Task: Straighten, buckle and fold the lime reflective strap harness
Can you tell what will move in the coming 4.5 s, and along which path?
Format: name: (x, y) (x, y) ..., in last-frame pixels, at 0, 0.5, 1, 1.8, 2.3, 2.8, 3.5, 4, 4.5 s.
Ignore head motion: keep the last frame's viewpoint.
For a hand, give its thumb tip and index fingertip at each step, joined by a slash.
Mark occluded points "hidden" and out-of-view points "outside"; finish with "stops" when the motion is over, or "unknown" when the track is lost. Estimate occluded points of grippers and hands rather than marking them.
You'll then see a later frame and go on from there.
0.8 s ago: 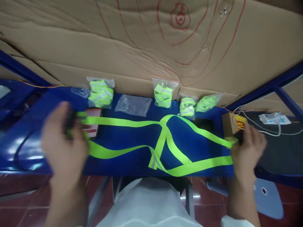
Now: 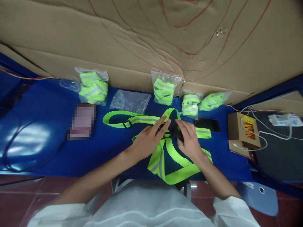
lime reflective strap harness: (167, 140) (167, 140) (167, 140) (159, 142) (161, 123) (159, 116) (151, 110) (158, 113) (163, 118)
left hand: (154, 134)/(170, 121) (152, 132)/(174, 125) (152, 131)/(176, 123) (151, 113)/(180, 90) (167, 109)/(162, 31) (160, 87)/(164, 69) (152, 78)/(152, 72) (152, 75)/(165, 75) (167, 94)/(172, 92)
right hand: (180, 137)/(175, 121) (180, 140)/(172, 125) (184, 138)/(174, 123) (184, 117)/(170, 93) (191, 87)/(210, 29) (184, 105)/(180, 43) (160, 95)/(166, 69) (163, 91)/(160, 80) (189, 69)/(182, 73)

